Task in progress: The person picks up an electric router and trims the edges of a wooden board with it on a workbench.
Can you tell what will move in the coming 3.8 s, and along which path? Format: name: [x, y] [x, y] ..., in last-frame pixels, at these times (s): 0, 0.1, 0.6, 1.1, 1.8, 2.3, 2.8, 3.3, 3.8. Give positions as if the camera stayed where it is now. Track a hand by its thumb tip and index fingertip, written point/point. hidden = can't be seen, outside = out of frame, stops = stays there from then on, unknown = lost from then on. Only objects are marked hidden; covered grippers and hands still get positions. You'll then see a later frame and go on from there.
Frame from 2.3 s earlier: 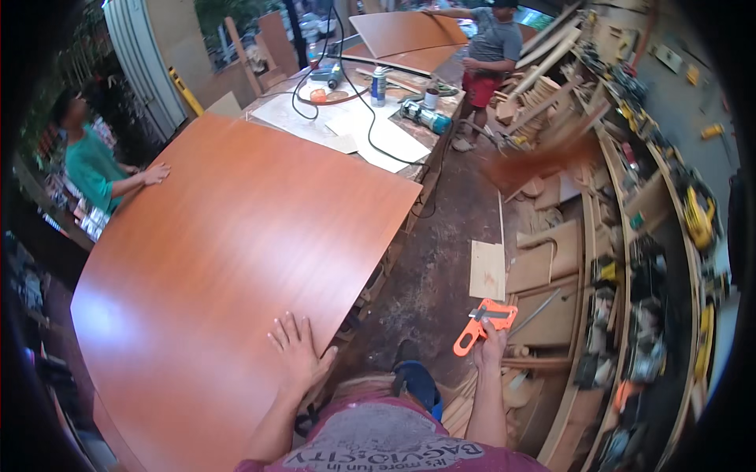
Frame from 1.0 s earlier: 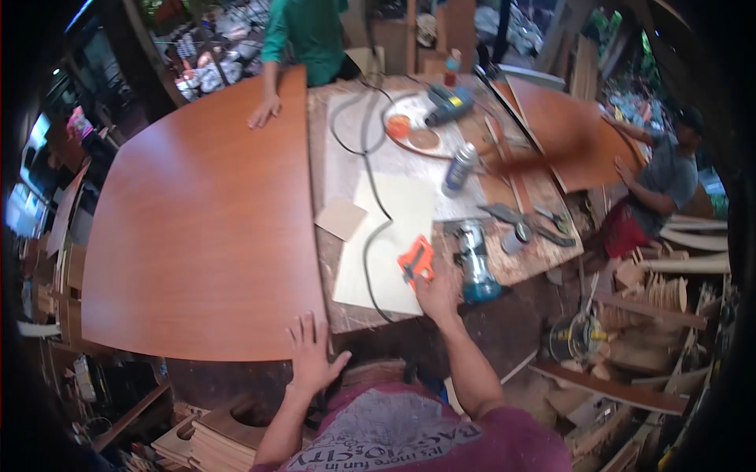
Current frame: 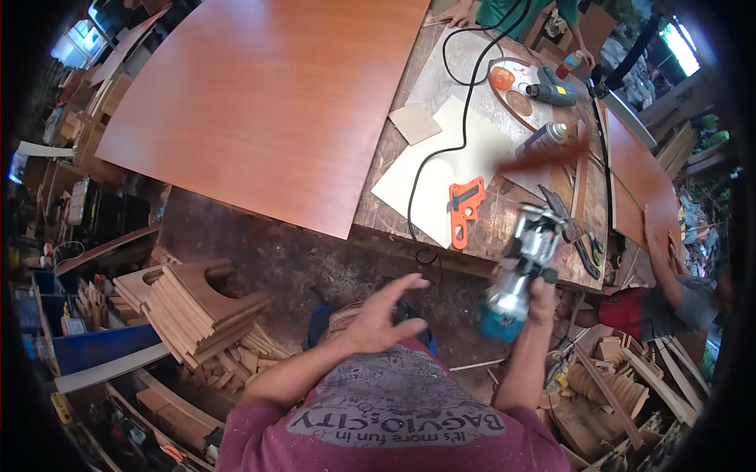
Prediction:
teal and silver electric router: [522, 271] [481, 290] [362, 330] [371, 311] [426, 301] [414, 292] [439, 305] [472, 307] [486, 300]
large reddish-brown wooden board: [272, 100] [272, 100] [272, 100] [272, 100] [272, 100] [272, 100] [272, 100] [274, 92] [281, 85]
left hand: [423, 323]/[417, 274] [442, 326]/[440, 281] [354, 354]/[370, 327] [340, 345]/[363, 307] [398, 334]/[412, 303] [388, 329]/[399, 297] [315, 253]/[315, 247] [261, 183]/[269, 189] [283, 182]/[280, 185]
right hand: [531, 283]/[515, 242] [494, 304]/[475, 257] [371, 314]/[356, 290] [395, 293]/[368, 271] [444, 283]/[424, 260] [428, 271]/[410, 255] [461, 286]/[443, 264] [501, 291]/[480, 273] [514, 282]/[494, 266]

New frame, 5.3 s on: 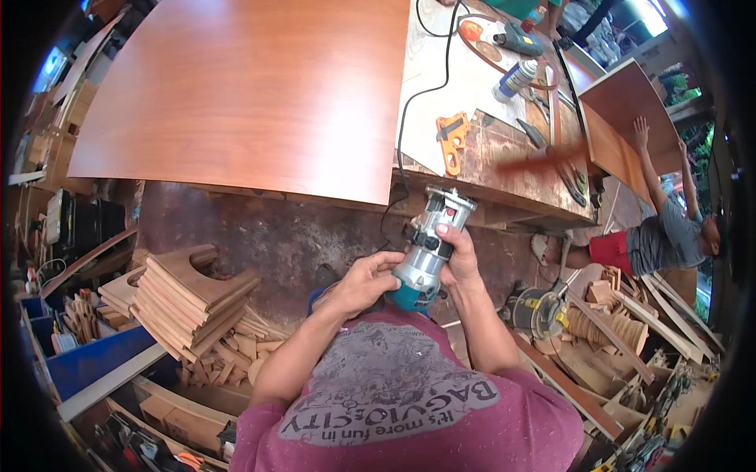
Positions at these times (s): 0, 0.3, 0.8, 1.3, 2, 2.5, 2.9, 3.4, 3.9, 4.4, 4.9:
teal and silver electric router: [430, 249] [436, 254] [448, 259] [462, 265] [515, 289] [505, 280] [447, 264] [443, 216] [439, 201] [438, 194] [437, 200]
black power cord: [413, 97] [413, 97] [413, 97] [413, 97] [413, 97] [437, 148] [275, 106] [226, 99] [203, 95] [220, 113] [225, 120]
left hand: [397, 278]/[406, 252] [409, 283]/[407, 253] [419, 292]/[425, 271] [434, 289]/[437, 273] [420, 205]/[400, 194] [394, 239]/[399, 246] [197, 253]/[227, 228] [130, 216]/[175, 191] [137, 260]/[176, 217] [165, 280]/[199, 231] [169, 282]/[202, 234]
right hand: [440, 224]/[425, 215] [444, 226]/[430, 218] [461, 231]/[437, 225] [476, 241]/[455, 229] [542, 274]/[523, 249] [522, 261]/[509, 247] [437, 248]/[441, 235] [426, 232]/[443, 194] [429, 220]/[425, 177] [428, 212]/[424, 172] [427, 217]/[421, 179]

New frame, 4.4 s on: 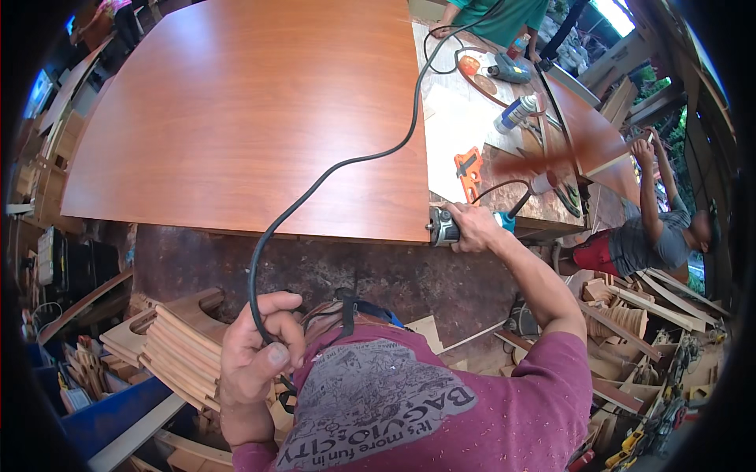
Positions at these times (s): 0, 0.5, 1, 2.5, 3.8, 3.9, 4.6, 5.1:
teal and silver electric router: [464, 225] [465, 231] [464, 237] [455, 275] [437, 285] [436, 285] [399, 287] [407, 286]
black power cord: [337, 166] [343, 176] [320, 170] [210, 133] [255, 81] [255, 80] [216, 70] [238, 84]
left hand: [278, 349]/[290, 289] [282, 350]/[294, 291] [261, 354]/[275, 290] [177, 303]/[207, 240] [123, 161]/[172, 142] [124, 160]/[172, 141] [109, 150]/[154, 131] [113, 154]/[158, 134]
right hand: [457, 242]/[450, 207] [456, 248]/[449, 214] [455, 255]/[449, 217] [431, 275]/[463, 251] [417, 277]/[454, 266] [415, 277]/[453, 266] [379, 277]/[419, 267] [387, 277]/[429, 271]

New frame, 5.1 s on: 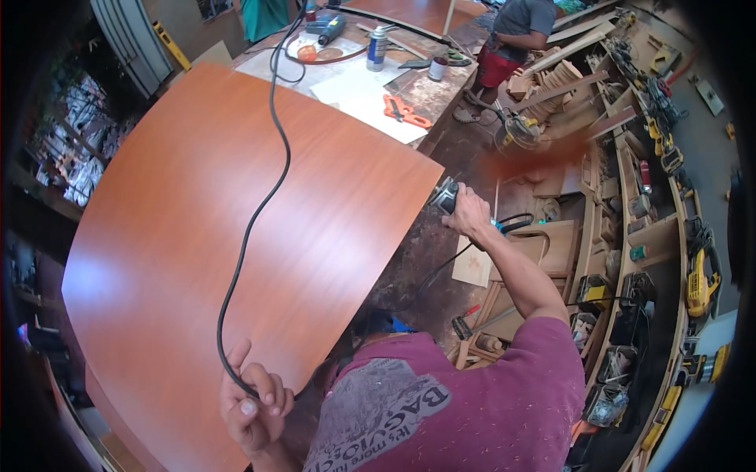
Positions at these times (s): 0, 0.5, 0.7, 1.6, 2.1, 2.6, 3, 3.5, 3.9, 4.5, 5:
teal and silver electric router: [462, 206] [481, 173] [477, 167] [459, 150] [448, 146] [449, 145] [451, 148] [458, 150] [468, 162] [474, 171] [472, 182]
black power cord: [255, 216] [303, 185] [309, 192] [382, 177] [385, 185] [386, 183] [383, 180] [374, 180] [351, 186] [327, 178] [327, 167]
left hand: [246, 395]/[242, 333] [303, 361]/[288, 299] [316, 358]/[301, 299] [440, 318]/[390, 278] [458, 318]/[409, 283] [460, 314]/[411, 280] [456, 310]/[408, 276] [444, 317]/[394, 279] [397, 337]/[357, 288] [353, 317]/[337, 268] [348, 303]/[337, 257]
right hand: [447, 218]/[461, 186] [474, 187]/[466, 155] [475, 181]/[460, 152] [459, 165]/[438, 143] [450, 159]/[428, 146] [445, 152]/[427, 147] [446, 153]/[430, 148] [459, 164]/[436, 148] [466, 179]/[450, 150] [466, 185]/[459, 152] [460, 192]/[463, 161]

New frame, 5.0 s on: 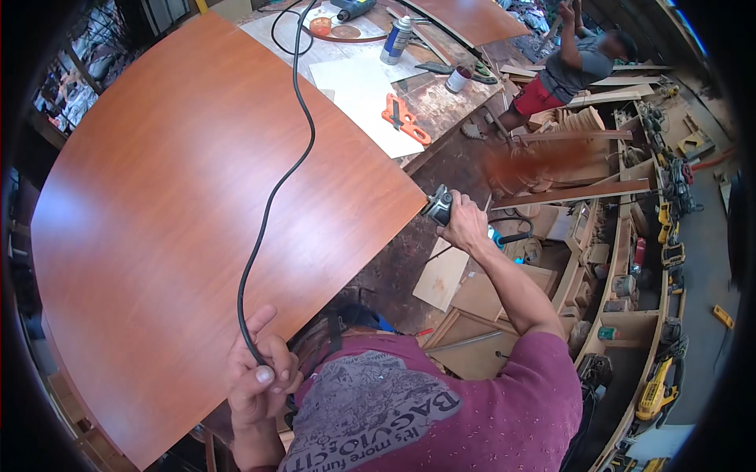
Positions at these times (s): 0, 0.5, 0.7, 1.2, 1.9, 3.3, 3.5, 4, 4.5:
teal and silver electric router: [456, 219] [455, 226] [454, 227] [443, 237] [422, 258] [386, 298] [376, 307] [355, 327] [341, 339]
black power cord: [275, 190] [261, 195] [254, 191] [235, 214] [199, 255] [149, 311] [144, 324] [141, 325] [145, 335]
left hand: [265, 366]/[268, 299] [254, 362]/[262, 303] [246, 363]/[256, 303] [229, 376]/[241, 319] [204, 399]/[217, 348] [165, 426]/[175, 384] [162, 428]/[173, 390] [151, 421]/[162, 386] [154, 433]/[161, 391]
right hand: [440, 227]/[454, 194] [437, 230]/[456, 198] [436, 231]/[455, 199] [425, 243]/[446, 209] [403, 265]/[424, 231] [363, 301]/[385, 274] [353, 308]/[373, 285] [335, 327]/[352, 305] [327, 336]/[340, 316]

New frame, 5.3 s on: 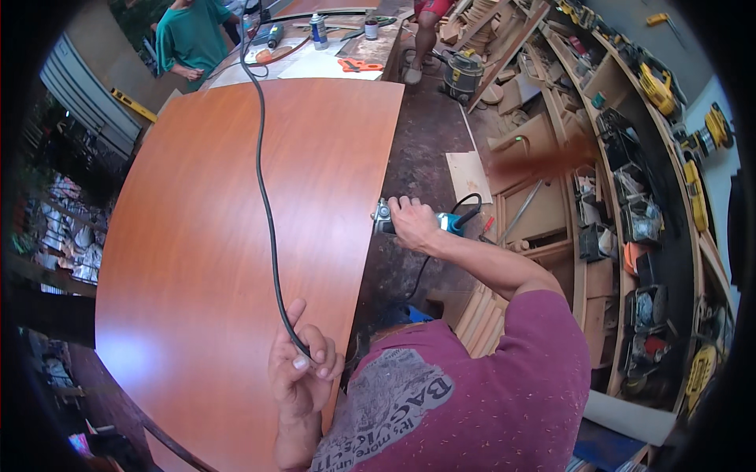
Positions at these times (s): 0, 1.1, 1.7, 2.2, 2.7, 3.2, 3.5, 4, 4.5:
teal and silver electric router: [412, 219] [489, 243] [421, 286] [422, 302] [416, 264] [409, 257] [410, 258] [406, 276] [401, 305]
large reddish-brown wooden board: [239, 242] [239, 242] [239, 242] [239, 281] [241, 281] [243, 281] [247, 282] [244, 287] [242, 291]
black power cord: [262, 189] [369, 140] [354, 110] stops
left hand: [301, 354]/[302, 294] [404, 153]/[387, 153] [232, 416]/[225, 415] outside/[259, 466] stops
right hand: [400, 232]/[399, 203] [471, 244]/[486, 216] [406, 299]/[414, 258] [407, 316]/[421, 267] [402, 282]/[406, 240] [396, 272]/[395, 234] [398, 274]/[394, 235] [394, 288]/[391, 252] [389, 317]/[386, 283]

